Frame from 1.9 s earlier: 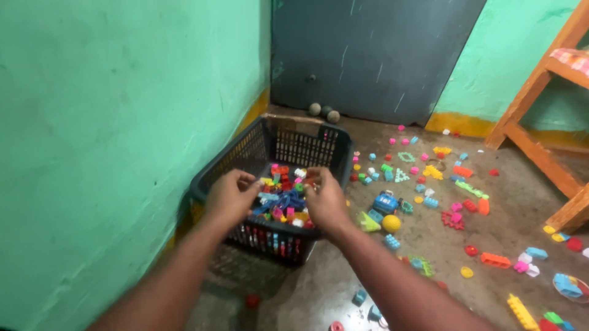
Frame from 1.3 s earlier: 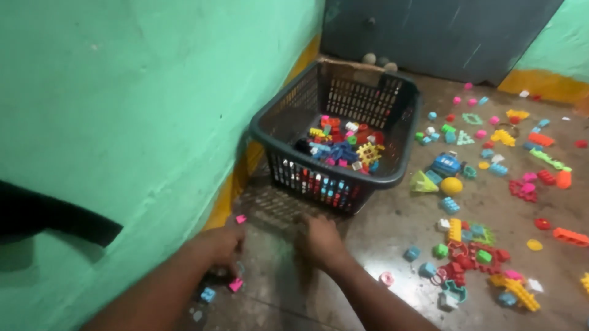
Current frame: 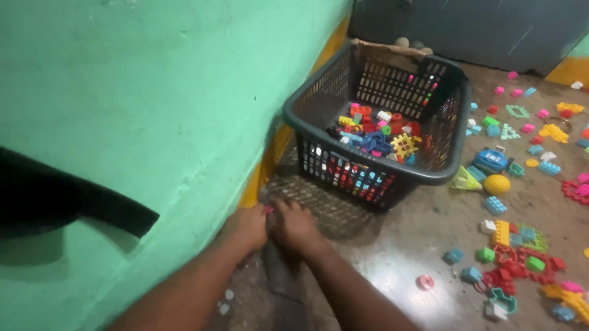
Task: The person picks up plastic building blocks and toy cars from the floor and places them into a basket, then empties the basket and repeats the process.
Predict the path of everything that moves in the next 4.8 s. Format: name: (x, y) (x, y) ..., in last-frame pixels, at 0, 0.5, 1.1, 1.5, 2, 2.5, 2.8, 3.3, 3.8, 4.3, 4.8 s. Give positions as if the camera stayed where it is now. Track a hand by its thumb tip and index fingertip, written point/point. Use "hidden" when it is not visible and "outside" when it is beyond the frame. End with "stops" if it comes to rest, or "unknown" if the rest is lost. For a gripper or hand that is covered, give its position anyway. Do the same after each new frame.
small pink block: (285, 261) (311, 252) (311, 252) (311, 252) (311, 252) (311, 252) (334, 213) (389, 122) hidden hidden hidden
small light blue block: (265, 234) (308, 168) (408, 80) (419, 75) hidden hidden hidden hidden hidden hidden hidden
left hand: (260, 222)/(258, 213) (291, 174)/(289, 163) (370, 107)/(362, 93) (377, 102)/(376, 97) (372, 93)/(360, 64) (321, 132)/(308, 131) (314, 139)/(297, 135) (341, 126)/(303, 130) (338, 140)/(281, 123) (396, 108)/(386, 78) (503, 225)/(516, 211)
right hand: (273, 226)/(273, 198) (311, 238)/(311, 237) (418, 123)/(417, 118) (430, 126)/(426, 117) (408, 110)/(418, 92) (321, 222)/(318, 213) (303, 256)/(295, 248) (384, 124)/(390, 106) (396, 163)/(397, 157) (534, 186)/(523, 167) (574, 240)/(569, 213)

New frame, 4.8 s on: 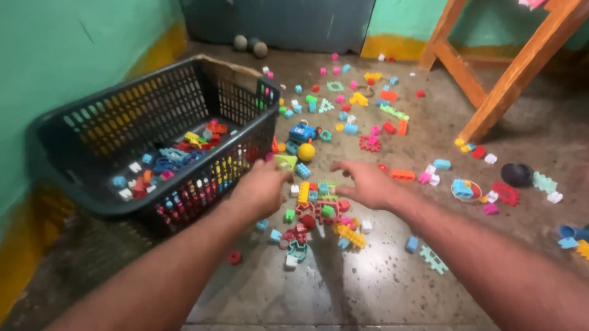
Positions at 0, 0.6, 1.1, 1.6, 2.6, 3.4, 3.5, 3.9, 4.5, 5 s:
long yellow studded block: (351, 235) (347, 223) (353, 141) (286, 70) (177, 124) stops
small light blue block: (275, 236) (281, 219) (296, 130) (204, 80) hidden hidden hidden hidden hidden hidden
yellow rectangular brick: (304, 192) (304, 192) (304, 192) (304, 192) (304, 192) (304, 192) (304, 192) (287, 174) (256, 142) (225, 110)
small red block: (344, 206) (344, 206) (344, 206) (344, 206) (344, 206) (344, 206) (344, 206) (338, 206) (340, 183) (264, 108)
left hand: (279, 195)/(290, 180) (278, 229)/(282, 214) (300, 145)/(295, 131) (207, 92)/(205, 87) (171, 117)/(171, 102) (308, 167)/(313, 146) (308, 182)/(313, 161) (301, 201)/(312, 182) (292, 185)/(303, 176) (235, 92)/(241, 90)
right hand: (335, 191)/(334, 169) (351, 235)/(338, 222) (344, 145)/(347, 134) (285, 73)/(288, 66) (225, 86)/(252, 86) (347, 177)/(353, 164) (345, 187)/(349, 173) (345, 210)/(338, 206) (342, 190)/(336, 183) (258, 117)/(260, 116)

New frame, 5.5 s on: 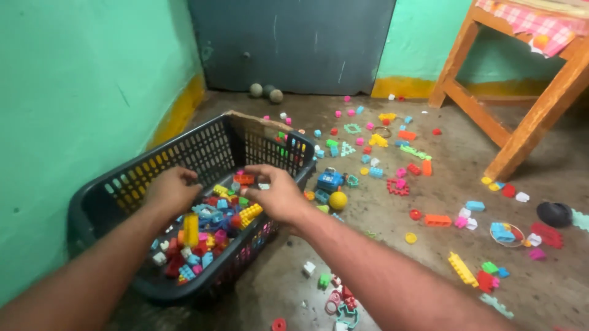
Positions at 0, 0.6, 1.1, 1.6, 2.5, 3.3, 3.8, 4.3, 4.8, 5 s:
yellow rectangular brick: (190, 230) (182, 265) stops
small white block: hidden hidden (413, 283) (309, 191) hidden hidden hidden hidden hidden hidden
small light blue block: (351, 266) (351, 266) (321, 222) (282, 164) hidden hidden hidden hidden hidden hidden
small white block: (308, 268) (308, 268) (308, 268) (308, 268) hidden (309, 188) hidden hidden hidden hidden
small light blue block: (390, 309) (390, 309) (390, 309) (390, 309) (390, 309) (347, 192) hidden hidden hidden hidden
small green block: (324, 280) (324, 280) (324, 280) (324, 280) (324, 280) (324, 280) (324, 280) (327, 270) (329, 261) (314, 256)
round red toy piece: (357, 292) (357, 292) (357, 292) (357, 292) (357, 292) (357, 292) (357, 292) (359, 291) (356, 252) (339, 197)
left hand: (200, 190)/(194, 179) (343, 245)/(349, 233) (352, 271)/(351, 274) (291, 169)/(288, 158) (317, 269)/(335, 252) (317, 201)/(316, 188) (252, 202)/(239, 165) (336, 291)/(336, 254) (330, 269)/(330, 257) (307, 203)/(300, 201)
right hand: (244, 193)/(246, 170) (404, 259)/(397, 244) (413, 288)/(402, 281) (307, 195)/(300, 184) (388, 268)/(383, 253) (345, 198)/(342, 188) (293, 202)/(298, 181) (366, 296)/(351, 279) (360, 271)/(356, 256) (338, 206)/(336, 198)

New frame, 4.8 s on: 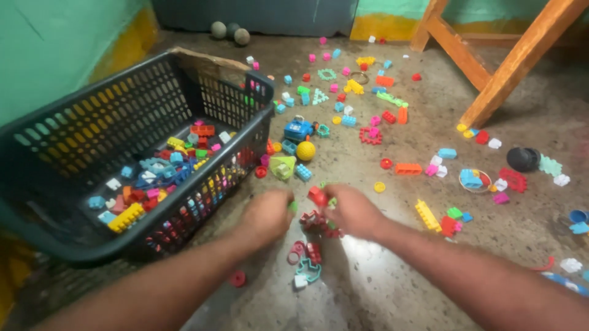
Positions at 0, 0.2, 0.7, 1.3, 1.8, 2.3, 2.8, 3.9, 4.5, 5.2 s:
small green block: (293, 207) (276, 202) (231, 189) (174, 173) (174, 173) hidden hidden hidden hidden hidden
round red toy piece: (318, 196) (299, 139) (247, 153) (187, 170) (187, 170) hidden hidden hidden hidden hidden
red square frame piece: (334, 219) (334, 219) (334, 219) (334, 219) (336, 204) (194, 112) hidden hidden hidden hidden
red outline toy piece: (310, 222) (310, 222) (310, 222) (310, 222) (312, 188) (143, 108) hidden hidden hidden hidden
lime green square grid piece: (331, 193) (331, 193) (331, 193) (331, 193) (331, 193) (331, 193) (331, 193) (342, 180) (278, 97) hidden
long yellow brick: (427, 215) (427, 215) (427, 215) (427, 215) (427, 215) hidden hidden (401, 181) (290, 114) (190, 111)
left hand: (291, 214)/(291, 202) (261, 144)/(254, 143) (182, 121)/(165, 106) (307, 209)/(312, 195) (309, 205)/(303, 196) (170, 117)/(147, 114) (271, 138)/(262, 120) (341, 195)/(339, 178) (247, 102)/(247, 77) (148, 119)/(142, 90)
right hand: (321, 214)/(318, 200) (296, 147)/(295, 140) (230, 123)/(238, 102) (334, 234)/(320, 210) (333, 217)/(334, 210) (194, 124)/(205, 109) (327, 168)/(331, 148) (398, 190)/(397, 173) (289, 93)/(284, 94) (198, 84)/(223, 73)

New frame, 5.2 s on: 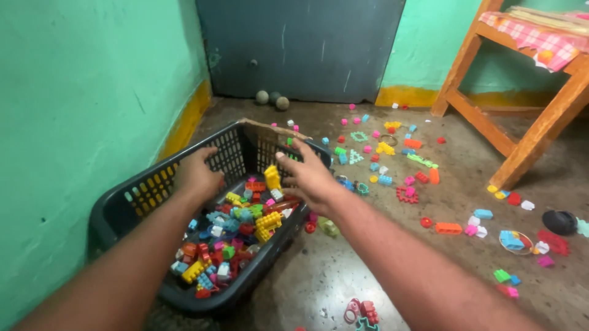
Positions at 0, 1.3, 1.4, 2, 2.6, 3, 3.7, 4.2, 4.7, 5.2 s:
red and pink blocks: hidden (509, 284) (506, 281) (485, 244) (354, 181) (249, 174) hidden hidden hidden hidden
blue brick: hidden hidden hidden (412, 251) (313, 189) hidden hidden hidden hidden hidden
red studded brick: (369, 311) (369, 311) (369, 311) (369, 311) (369, 311) (369, 311) (369, 311) (360, 307) (358, 277) (351, 265)
small green block: (383, 277) (383, 277) (383, 277) (383, 277) (383, 277) (383, 277) (383, 277) (419, 273) (458, 268) (398, 261)
teal outline toy piece: (364, 326) (364, 326) (364, 326) (364, 326) (364, 326) (364, 326) (364, 326) (364, 326) (360, 292) (375, 293)
left hand: (223, 179)/(220, 153) (469, 314)/(471, 285) (459, 297)/(463, 295) (418, 242)/(423, 244) (329, 179)/(333, 183) (248, 172)/(254, 173) (353, 198)/(345, 179) (348, 318)/(366, 296) (358, 281)/(354, 272) (351, 272)/(352, 265)
right hand: (277, 154)/(291, 142) (484, 297)/(469, 258) (487, 296)/(470, 266) (447, 249)/(449, 241) (345, 190)/(336, 169) (286, 187)/(287, 173) (397, 229)/(401, 207) (388, 292)/(370, 272) (456, 273)/(450, 259) (399, 273)/(392, 263)

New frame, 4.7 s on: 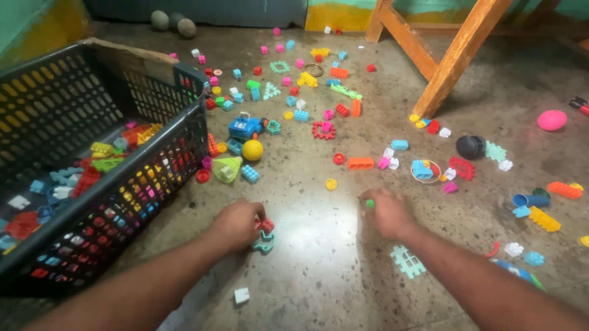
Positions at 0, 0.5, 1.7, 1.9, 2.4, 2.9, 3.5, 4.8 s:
red studded brick: (264, 225) (252, 215) hidden hidden hidden hidden hidden hidden
small green block: (370, 203) (306, 204) hidden hidden hidden hidden hidden hidden
teal outline toy piece: (263, 242) (277, 241) (277, 241) (277, 241) (273, 235) (244, 261) (249, 195) hidden
red ring toy piece: (247, 253) (249, 251) (225, 264) (225, 264) hidden hidden (201, 238) hidden
small white block: (241, 296) (241, 296) (241, 296) (241, 296) (241, 296) (241, 296) (225, 198) hidden
red toy wheel: (176, 297) (176, 297) (176, 297) (176, 297) hidden hidden (203, 238) hidden
left hand: (264, 230)/(261, 220) (251, 223)/(254, 214) (186, 162)/(183, 137) (223, 244)/(231, 216) (250, 252)/(255, 250) (185, 296)/(194, 289) (202, 254)/(206, 240) (156, 118)/(134, 81)
right hand: (367, 209)/(363, 195) (305, 216)/(299, 207) (227, 145)/(229, 124) (275, 224)/(266, 198) (274, 251)/(272, 230) (247, 260)/(248, 251) (232, 207)/(226, 194) (230, 140)/(229, 112)

